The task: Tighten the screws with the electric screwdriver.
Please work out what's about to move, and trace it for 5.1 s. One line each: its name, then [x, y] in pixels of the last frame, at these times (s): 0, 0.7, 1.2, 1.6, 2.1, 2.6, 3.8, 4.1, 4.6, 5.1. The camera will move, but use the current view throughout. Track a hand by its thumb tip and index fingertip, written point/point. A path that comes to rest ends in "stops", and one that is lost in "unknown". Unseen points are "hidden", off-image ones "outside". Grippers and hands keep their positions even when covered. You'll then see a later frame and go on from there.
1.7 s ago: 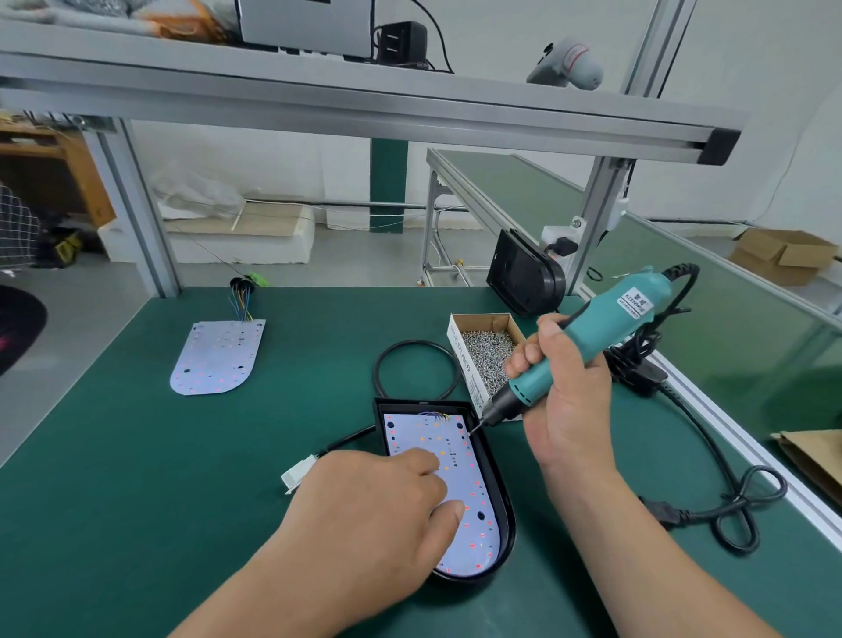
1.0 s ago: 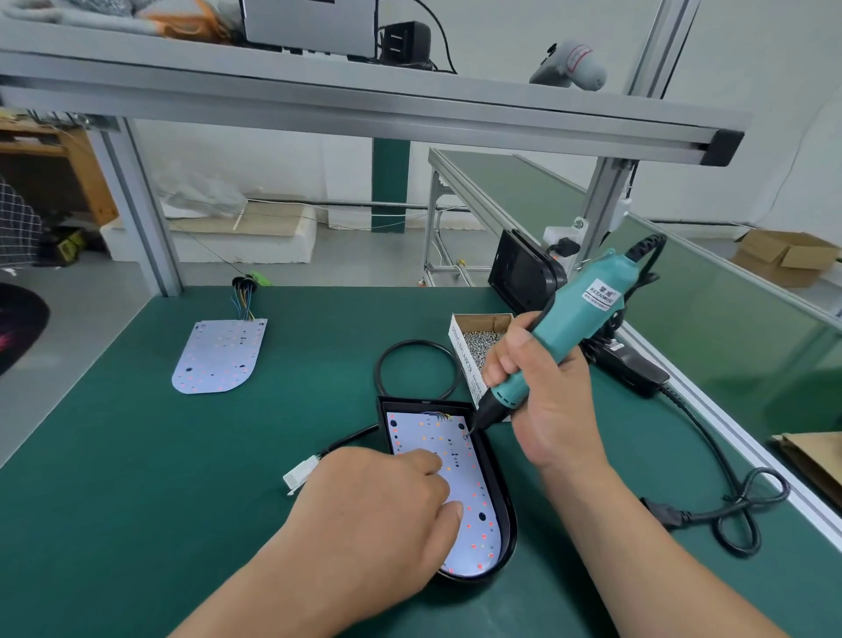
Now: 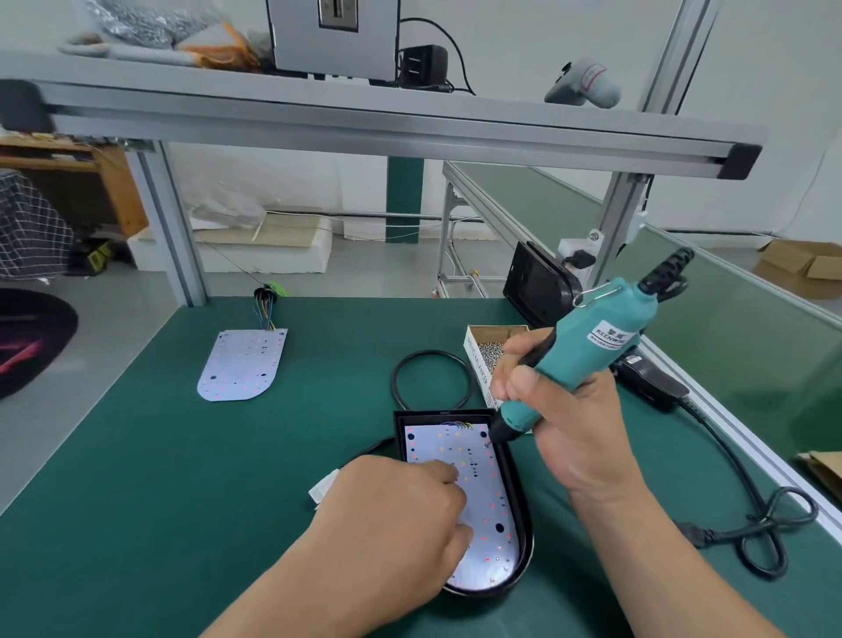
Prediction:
teal electric screwdriver: [579, 353] [589, 353] [600, 359] [592, 361] [607, 357] [620, 353] [612, 356] [612, 357] [600, 361] [602, 359]
small silver screw: hidden hidden hidden hidden [425, 426] [439, 434] [448, 444] [446, 444] [442, 442] [452, 432]
left hand: [469, 506]/[431, 515] [445, 567]/[425, 560] [337, 419]/[354, 387] [348, 408]/[361, 396] [425, 423]/[438, 416] [442, 447]/[436, 436] [448, 455]/[444, 441] [451, 457]/[442, 444] [437, 450]/[440, 436] [403, 434]/[403, 404]
right hand: [512, 374]/[512, 350] [521, 358]/[504, 348] [589, 321]/[569, 328] [574, 327]/[559, 333] [604, 317]/[577, 322] [611, 315]/[591, 303] [589, 324]/[575, 324] [588, 324]/[572, 323] [584, 325]/[567, 327] [586, 321]/[576, 326]

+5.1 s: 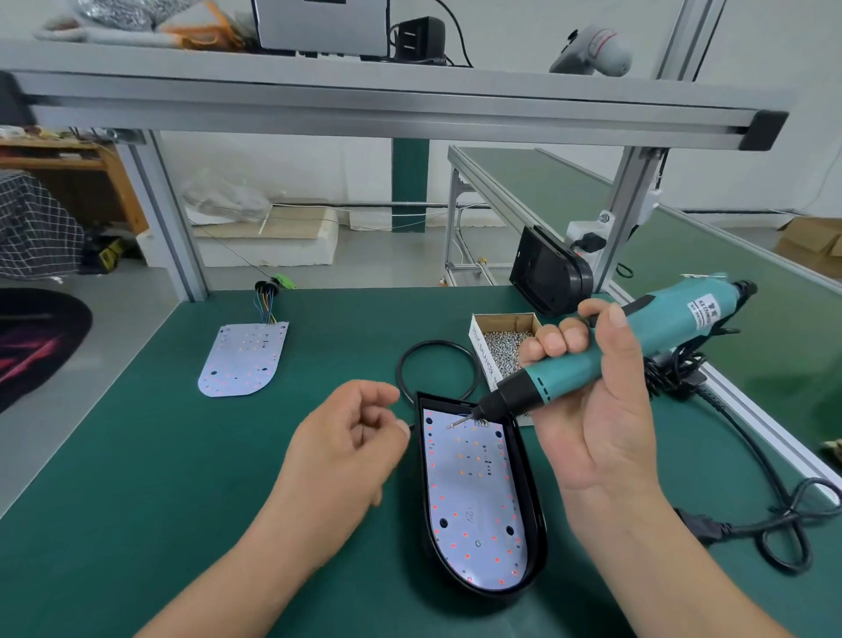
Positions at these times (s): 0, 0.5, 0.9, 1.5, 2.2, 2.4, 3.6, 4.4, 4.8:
teal electric screwdriver: [612, 347] [569, 341] [550, 342] [535, 338] [561, 325] [616, 313] [612, 410] [605, 407] [605, 407]
assembled black casing with LED board: [478, 495] [476, 499] [475, 500] [475, 501] [471, 502] [466, 496] [455, 490] [431, 468] [453, 443]
small silver screw: [453, 426] [434, 429] [430, 441] [427, 444] hidden hidden hidden hidden hidden
left hand: [402, 430]/[402, 398] [438, 485]/[447, 440] [436, 484]/[449, 439] [429, 481]/[443, 458] [426, 480]/[448, 433] [420, 476]/[440, 439] [423, 454]/[410, 410] [389, 438]/[376, 431] [412, 431]/[417, 418]
right hand: [594, 307]/[583, 313] [529, 312]/[535, 325] [498, 329]/[507, 334] [476, 342]/[480, 340] [506, 329]/[486, 311] [582, 293]/[551, 296] [596, 359]/[617, 350] [478, 402]/[457, 412] [483, 371]/[460, 390]

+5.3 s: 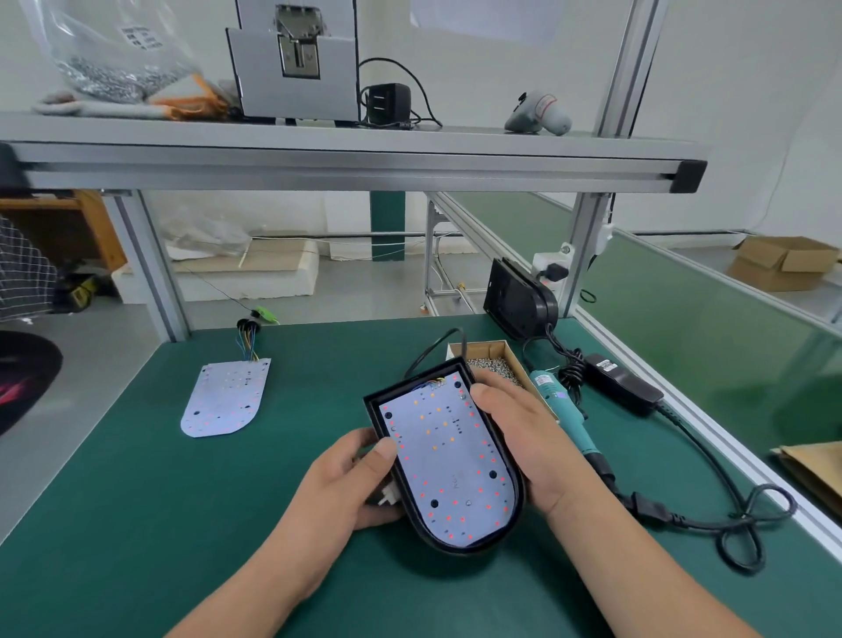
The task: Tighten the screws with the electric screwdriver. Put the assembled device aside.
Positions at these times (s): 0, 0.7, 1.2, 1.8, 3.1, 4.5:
assembled black casing with LED board: [446, 458] [700, 371] outside [827, 406] [738, 388] [738, 388]
empty black plastic casing: [516, 300] [516, 300] [516, 300] [516, 300] [511, 298] [462, 312]
left hand: [395, 436]/[405, 434] [371, 437]/[389, 447] [372, 437]/[389, 452] [370, 434]/[387, 453] [383, 435]/[402, 450] [380, 444]/[390, 436]
right hand: [472, 390]/[453, 379] [714, 344]/[703, 311] outside outside [526, 301]/[534, 282] [507, 331]/[501, 306]

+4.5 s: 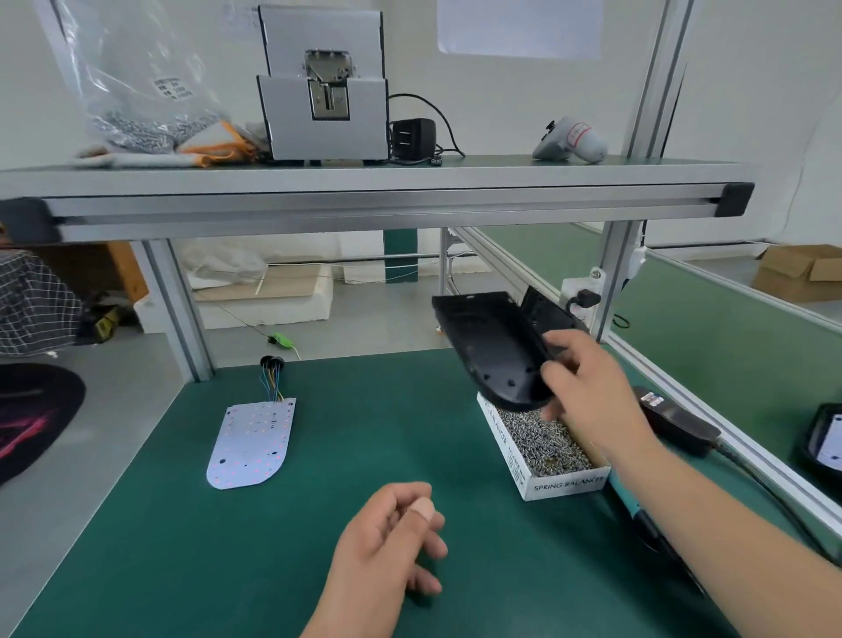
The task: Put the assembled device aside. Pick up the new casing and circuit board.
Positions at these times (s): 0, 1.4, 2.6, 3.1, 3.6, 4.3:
empty black plastic casing: [497, 349] [449, 536] stops
white LED circuit board with cable: [251, 443] [251, 443] [276, 436] [317, 438] [353, 490] [335, 492]
left hand: [423, 505]/[431, 492] [352, 478]/[347, 448] [312, 471]/[324, 448] [326, 462]/[326, 435] [321, 436]/[331, 444] [331, 429]/[344, 450]
right hand: [547, 369]/[539, 342] [325, 387]/[329, 390] [310, 386]/[315, 394] [345, 381]/[328, 359] [427, 360]/[414, 342] [381, 402]/[386, 419]

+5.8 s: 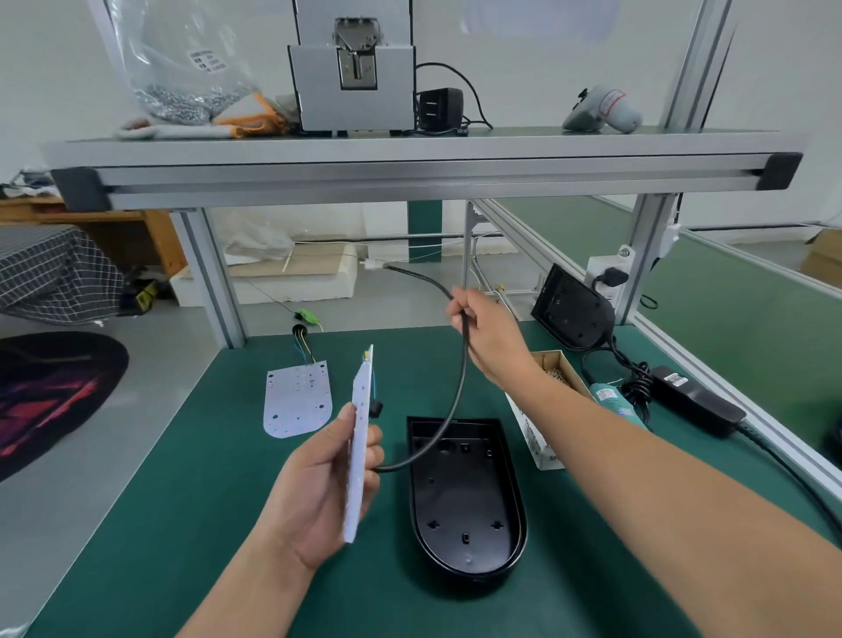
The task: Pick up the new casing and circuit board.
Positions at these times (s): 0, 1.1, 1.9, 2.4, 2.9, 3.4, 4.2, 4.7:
empty black plastic casing: [464, 497] [464, 497] [490, 476] [504, 469] [479, 473] [493, 481] [535, 429] [528, 424]
white LED circuit board with cable: [358, 445] [392, 444] [415, 454] [428, 454] [409, 455] [420, 500] [373, 472] [396, 455]
left hand: [359, 409]/[368, 425] [370, 412]/[390, 413] [397, 415]/[401, 421] [409, 414]/[408, 410] [399, 410]/[415, 403] [422, 446]/[443, 427] [358, 419]/[386, 428] [365, 409]/[391, 402]
right hand: [460, 313]/[449, 319] [524, 424]/[493, 418] [494, 406]/[482, 402] [487, 403]/[470, 400] [488, 405]/[481, 397] [497, 410]/[494, 362] [553, 388]/[542, 356] [571, 383]/[560, 348]

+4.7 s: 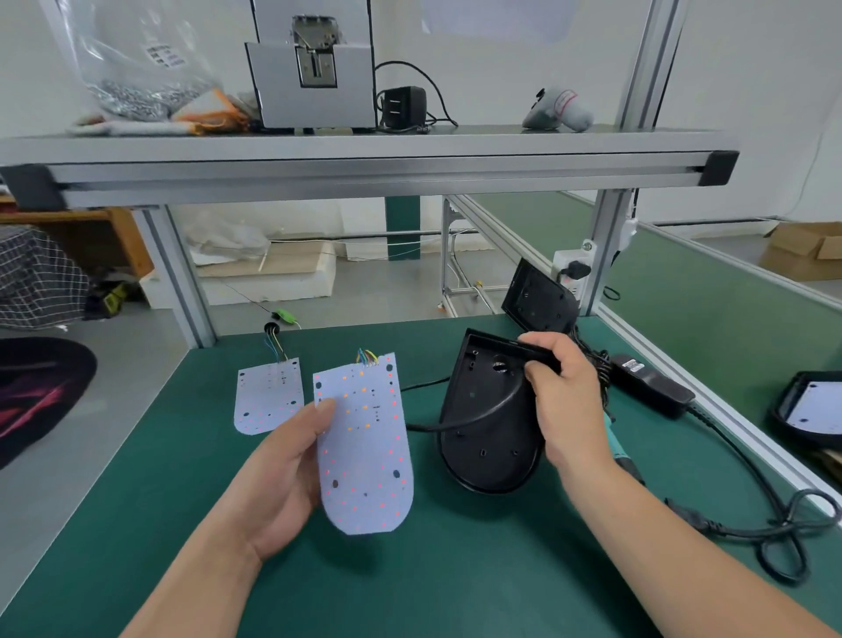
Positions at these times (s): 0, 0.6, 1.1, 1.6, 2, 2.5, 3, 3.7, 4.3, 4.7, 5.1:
empty black plastic casing: [495, 412] [459, 422] [448, 420] [453, 437] [457, 419] [440, 413] [445, 418] [427, 411] [414, 425] [387, 430] [382, 435]
white LED circuit board with cable: [363, 445] [410, 467] [409, 470] [386, 482] [415, 484] [411, 493] [435, 476] [448, 491] [445, 458] [492, 423] [486, 434]
left hand: [331, 401]/[358, 394] [379, 427]/[403, 417] [383, 430]/[405, 419] [378, 424]/[393, 430] [397, 426]/[392, 424] [399, 434]/[356, 474] [345, 402]/[358, 438] [366, 435]/[382, 416] [383, 405]/[394, 418] [322, 389]/[377, 403] [313, 386]/[371, 393]
right hand: [531, 370]/[520, 338] [466, 395]/[454, 349] [452, 412]/[454, 416] [449, 396]/[454, 406] [461, 386]/[463, 395] [443, 390]/[447, 398] [442, 431]/[439, 380] [437, 441]/[429, 369] [427, 402]/[416, 382] [462, 395]/[452, 346] [470, 382]/[467, 359]

